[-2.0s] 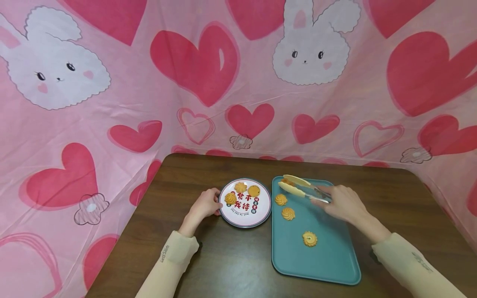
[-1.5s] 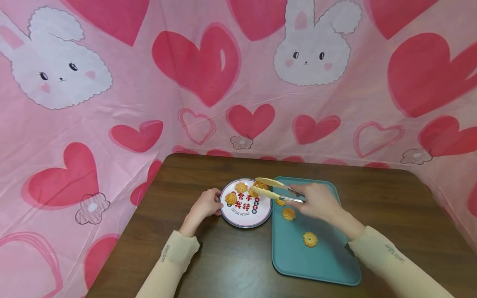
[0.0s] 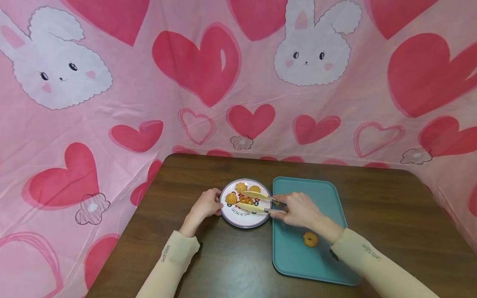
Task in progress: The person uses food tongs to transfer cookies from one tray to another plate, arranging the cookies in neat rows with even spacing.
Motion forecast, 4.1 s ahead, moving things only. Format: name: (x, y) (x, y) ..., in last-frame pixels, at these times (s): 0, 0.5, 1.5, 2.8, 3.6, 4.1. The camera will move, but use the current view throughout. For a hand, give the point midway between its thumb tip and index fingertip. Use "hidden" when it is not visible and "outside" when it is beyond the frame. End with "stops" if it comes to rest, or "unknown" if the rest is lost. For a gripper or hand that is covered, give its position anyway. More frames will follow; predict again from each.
yellow-tipped metal food tongs: (266, 204) (266, 205) (307, 206) (340, 252) stops
right hand: (272, 209) (273, 209) (313, 210) (348, 258) stops

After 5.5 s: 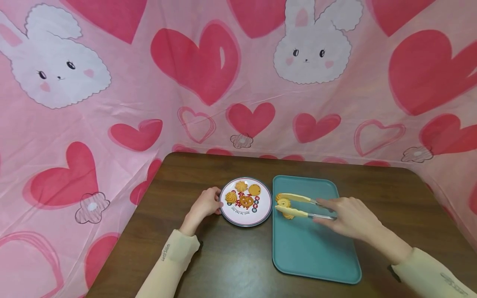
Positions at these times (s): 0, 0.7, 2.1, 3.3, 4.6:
yellow-tipped metal food tongs: (310, 208) (288, 204) (282, 204) (304, 205) (317, 223)
pale yellow swirl cookie: (284, 203) (265, 201) (262, 202) stops
right hand: (316, 214) (292, 208) (287, 209) (309, 210) (323, 228)

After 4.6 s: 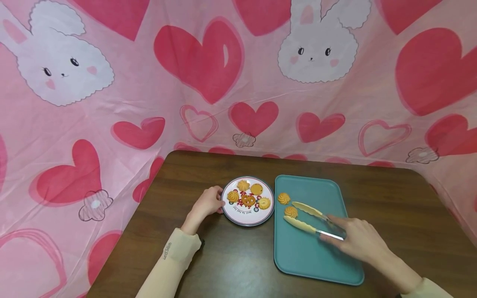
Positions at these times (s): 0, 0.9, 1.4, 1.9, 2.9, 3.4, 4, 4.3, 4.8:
yellow-tipped metal food tongs: (320, 223) (319, 224) (319, 224) (319, 224) (310, 212) (284, 208) (265, 210) (262, 213) (262, 214)
golden ridged cookie: (291, 213) (291, 212) (291, 212) (291, 212) (282, 202) (256, 203) (241, 206) (238, 209) (238, 210)
right hand: (326, 229) (324, 230) (325, 230) (325, 231) (315, 218) (288, 214) (270, 216) (266, 218) (266, 218)

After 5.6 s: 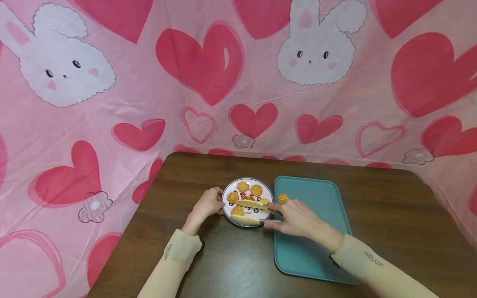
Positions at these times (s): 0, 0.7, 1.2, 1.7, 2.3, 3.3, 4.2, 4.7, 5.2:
yellow-tipped metal food tongs: (262, 214) (275, 201) (298, 201) (309, 207) (309, 207) (310, 207) (294, 209) (282, 215) (279, 216)
golden swirl cookie: (282, 198) (282, 198) (282, 198) (282, 198) (284, 198) (285, 196) (267, 202) (255, 210) (253, 213)
right hand: (265, 219) (280, 206) (303, 206) (314, 211) (315, 212) (315, 212) (299, 215) (287, 221) (283, 222)

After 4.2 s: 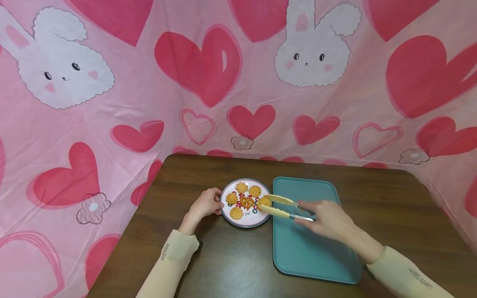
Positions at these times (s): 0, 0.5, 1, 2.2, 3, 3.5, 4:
yellow-tipped metal food tongs: (292, 209) (281, 216) (278, 217) (277, 215) (320, 193) (362, 193) (373, 208)
golden swirl cookie: (265, 202) (254, 211) (252, 213) stops
right hand: (297, 215) (285, 221) (281, 222) (281, 220) (327, 198) (366, 204) (380, 217)

